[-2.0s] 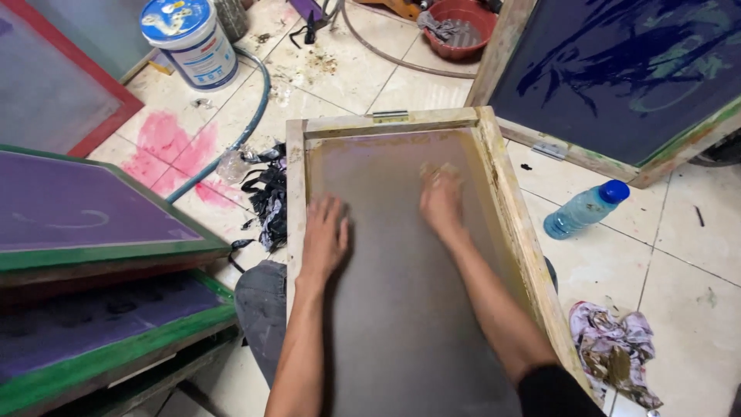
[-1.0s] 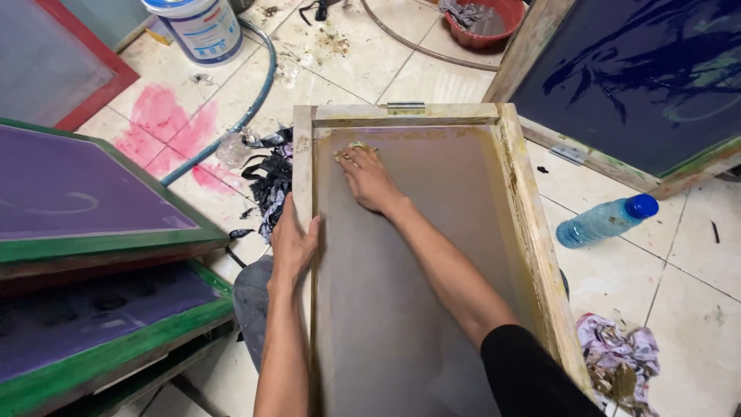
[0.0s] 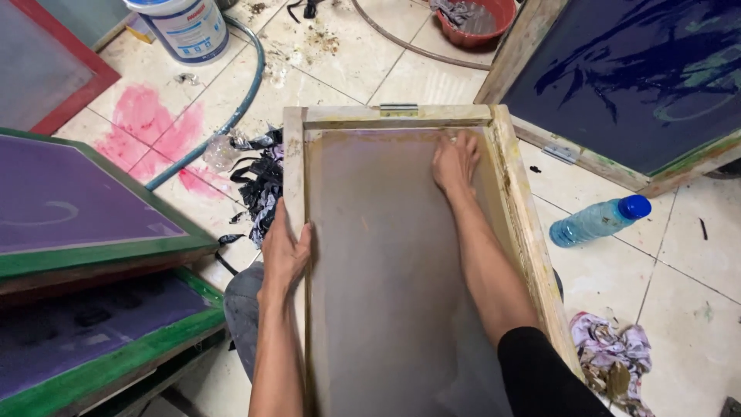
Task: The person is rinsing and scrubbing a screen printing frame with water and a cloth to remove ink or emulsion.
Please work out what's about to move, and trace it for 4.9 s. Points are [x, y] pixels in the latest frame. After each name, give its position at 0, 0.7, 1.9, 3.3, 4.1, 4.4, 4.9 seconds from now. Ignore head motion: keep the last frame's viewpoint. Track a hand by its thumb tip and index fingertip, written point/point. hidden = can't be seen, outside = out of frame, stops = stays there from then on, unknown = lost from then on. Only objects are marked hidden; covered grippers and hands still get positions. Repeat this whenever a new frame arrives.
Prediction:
crumpled brown-stained white rag: [457, 141] [479, 142] [450, 169] [496, 251] [404, 145] [333, 133] [329, 149]
left hand: [307, 225]/[280, 198] [309, 224]/[282, 197] [307, 224]/[281, 197] [306, 224]/[281, 198] [287, 216]/[282, 192] stops
right hand: [442, 147]/[438, 138] [460, 148]/[467, 138] [441, 176]/[444, 174] [505, 243]/[515, 230] [393, 145]/[398, 135] [317, 147]/[320, 129] [316, 162]/[321, 154]

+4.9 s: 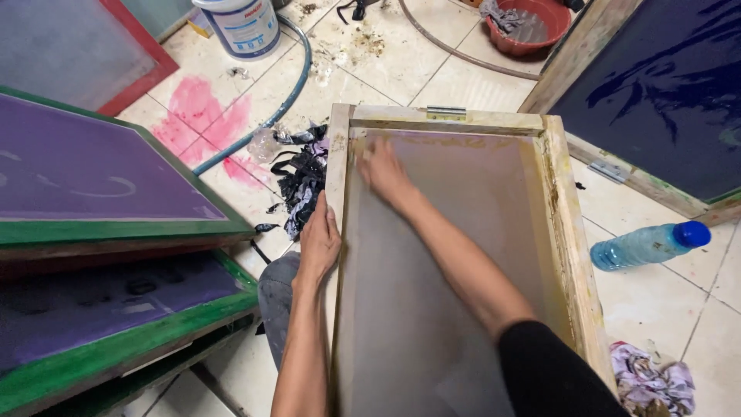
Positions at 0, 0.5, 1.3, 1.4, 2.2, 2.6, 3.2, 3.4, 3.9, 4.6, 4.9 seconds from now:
crumpled brown-stained white rag: [370, 151] [352, 313] [372, 407] [405, 407] [469, 395] stops
plastic water bottle with blue cap: [648, 246] [648, 246] [648, 246] [648, 246] [641, 242] [652, 198] [553, 111] [470, 111] [582, 84] [633, 144] [680, 230]
left hand: [328, 214]/[325, 191] [327, 214]/[323, 191] [346, 217]/[320, 190] [352, 220]/[319, 191] [347, 228]/[320, 193] [346, 223]/[322, 190] [414, 255]/[419, 230] [412, 257]/[416, 236] [410, 256]/[413, 235] [404, 239]/[394, 206] [392, 228]/[386, 195]
right hand: [358, 162]/[363, 154] [342, 313]/[339, 305] outside outside [617, 246]/[665, 244] [628, 207]/[675, 185] [513, 142]/[505, 117] [442, 143]/[430, 124] [528, 136]/[548, 121] [596, 162]/[664, 130] [651, 227]/[719, 239]

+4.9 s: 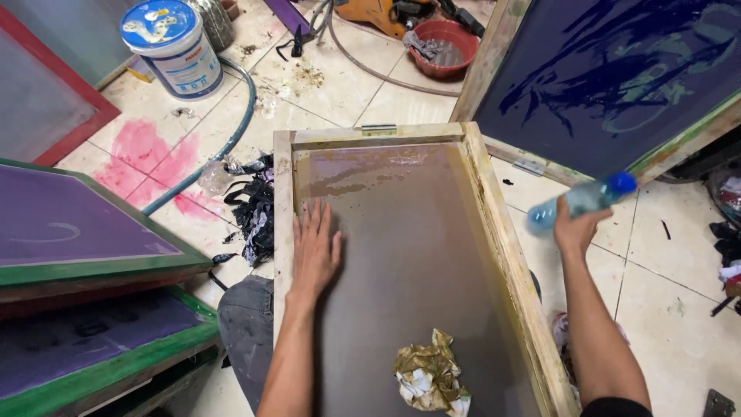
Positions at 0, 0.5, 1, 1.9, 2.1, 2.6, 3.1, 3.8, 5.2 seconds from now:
crumpled brown-stained white rag: [431, 373] [431, 373] [422, 373] [435, 164] [432, 154] [412, 160] [417, 158] [443, 158] [420, 172]
plastic water bottle with blue cap: [580, 204] [552, 219] stops
left hand: [340, 234]/[330, 205] [310, 218]/[293, 189] [288, 234]/[283, 194] [297, 215]/[280, 194] stops
right hand: [560, 206]/[609, 207] [527, 235]/[582, 221] [436, 404]/[427, 324] [426, 189]/[425, 161] [423, 167]/[424, 153] [414, 168]/[411, 157] [410, 166]/[406, 158] [440, 165]/[441, 164] [413, 180]/[412, 180]

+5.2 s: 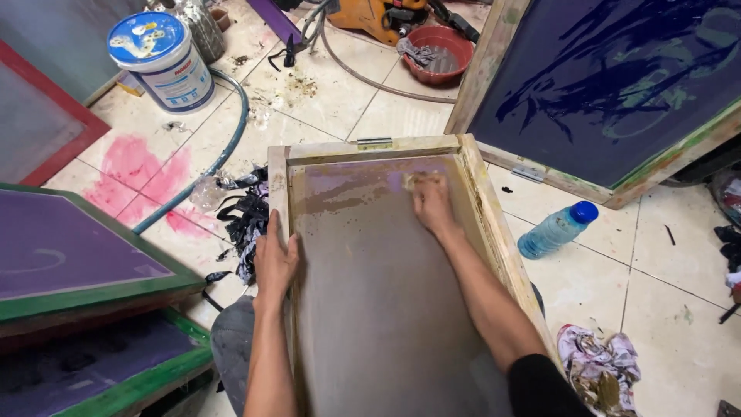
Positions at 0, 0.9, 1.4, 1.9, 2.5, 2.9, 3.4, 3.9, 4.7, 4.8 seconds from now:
crumpled brown-stained white rag: [419, 182] [392, 175] [376, 196] [398, 190] [384, 182] [381, 186] [366, 194] [381, 189] [373, 202] [371, 212]
right hand: [412, 190]/[411, 190] [382, 183]/[384, 182] [381, 198]/[377, 196] [402, 201]/[401, 200] [376, 188]/[371, 182] [378, 190]/[373, 189] [367, 197]/[363, 194] [382, 193]/[372, 192] [373, 196]/[372, 198] [366, 206]/[366, 203]

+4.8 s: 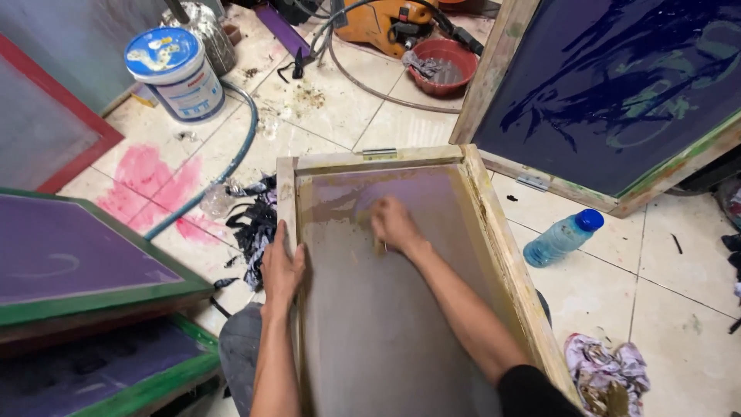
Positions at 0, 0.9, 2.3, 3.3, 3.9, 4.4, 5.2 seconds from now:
crumpled brown-stained white rag: [377, 222] [371, 222] [385, 184] [357, 198] [353, 209] [355, 227] [383, 235]
right hand: [372, 217]/[372, 214] [373, 231]/[365, 219] [381, 190]/[376, 184] [354, 199]/[347, 201] [347, 217]/[341, 218] [360, 233]/[350, 231] [393, 261]/[381, 240]

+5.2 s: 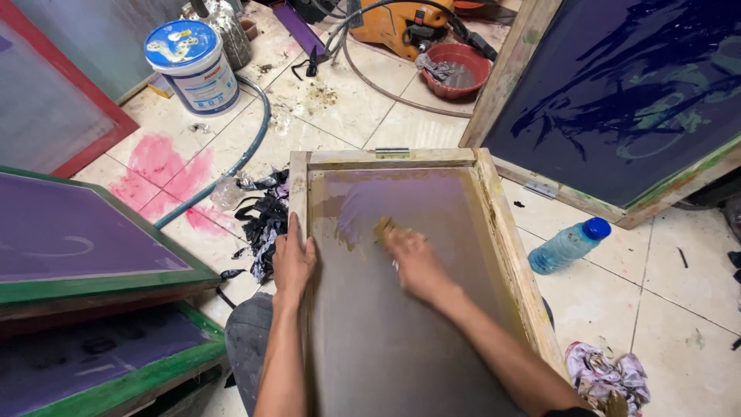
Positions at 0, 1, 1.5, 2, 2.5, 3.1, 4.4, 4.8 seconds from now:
crumpled brown-stained white rag: [388, 234] [348, 237] [352, 216] [358, 252] [328, 263] [347, 192] [377, 214] [347, 277]
left hand: [309, 242]/[293, 216] [306, 241]/[291, 217] [307, 243]/[291, 218] [308, 241]/[292, 216] [299, 237]/[293, 219] [299, 233]/[293, 220] [304, 247]/[286, 224] [313, 237]/[310, 210]
right hand: [397, 261]/[386, 239] [348, 252]/[345, 235] [359, 228]/[348, 210] [368, 261]/[356, 253] [338, 275]/[319, 261] [350, 204]/[342, 186] [365, 231]/[365, 219] [347, 296]/[331, 278]

